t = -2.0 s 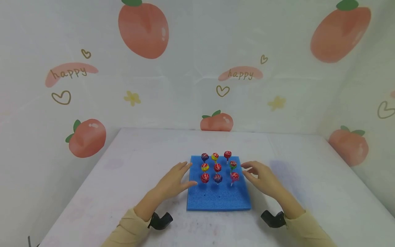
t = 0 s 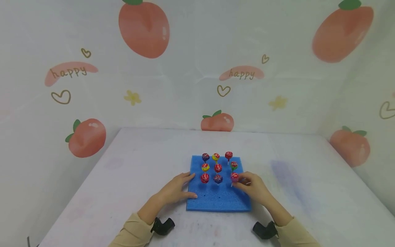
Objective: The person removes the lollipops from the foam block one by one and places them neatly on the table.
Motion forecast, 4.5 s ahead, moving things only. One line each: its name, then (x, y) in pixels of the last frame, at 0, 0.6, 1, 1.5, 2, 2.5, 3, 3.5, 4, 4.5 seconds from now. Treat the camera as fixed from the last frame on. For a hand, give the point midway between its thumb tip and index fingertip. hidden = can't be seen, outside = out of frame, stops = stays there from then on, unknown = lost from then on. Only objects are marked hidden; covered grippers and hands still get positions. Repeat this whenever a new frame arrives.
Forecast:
pink lollipop: (235, 178) (238, 172) (243, 168) (249, 163) (253, 163) (250, 167) (249, 170) stops
right hand: (232, 185) (236, 179) (240, 175) (245, 171) (250, 172) (251, 177) (250, 181) stops

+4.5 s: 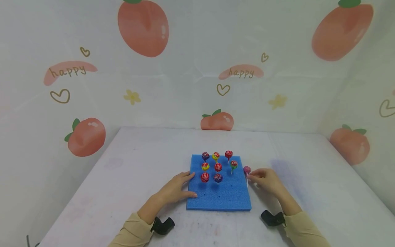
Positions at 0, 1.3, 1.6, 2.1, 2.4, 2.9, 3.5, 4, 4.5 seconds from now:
green lollipop: (234, 165) (234, 165) (233, 165) (232, 166) (233, 165) (232, 160) (236, 158) (238, 158) (242, 159)
right hand: (248, 179) (232, 173) (231, 173) (231, 172) (231, 172) (231, 169) (233, 168) (235, 167) (239, 168)

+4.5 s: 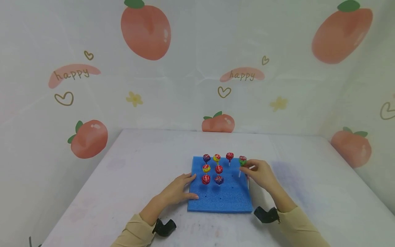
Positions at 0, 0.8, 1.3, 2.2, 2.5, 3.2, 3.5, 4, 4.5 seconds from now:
green lollipop: (243, 161) (249, 160) (254, 161) (259, 166) (259, 168) (258, 170) (256, 171) stops
right hand: (240, 169) (246, 169) (250, 170) (258, 177) (259, 178) (259, 181) stops

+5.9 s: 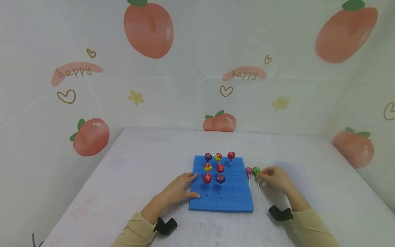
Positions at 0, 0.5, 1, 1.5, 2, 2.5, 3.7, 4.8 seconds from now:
red lollipop: (231, 156) (231, 156) (231, 156) (231, 156) (231, 156) (231, 157) (237, 155) (247, 157)
right hand: (259, 178) (252, 171) (241, 166) (233, 162) (229, 162) (229, 161) (234, 160) (244, 162)

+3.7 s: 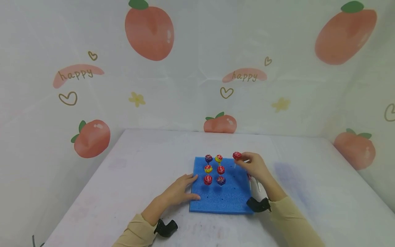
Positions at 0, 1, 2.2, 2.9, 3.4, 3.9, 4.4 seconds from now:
red lollipop: (237, 156) (247, 158) (256, 162) (259, 163) (261, 165) (265, 166) (268, 167)
right hand: (234, 161) (244, 163) (254, 167) (255, 169) (258, 171) (262, 172) (266, 174)

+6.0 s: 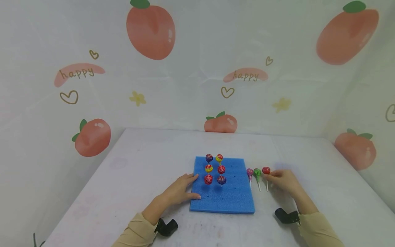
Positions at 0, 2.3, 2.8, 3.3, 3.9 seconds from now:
right hand: (266, 180) (266, 182) (267, 182) (265, 180) (246, 177)

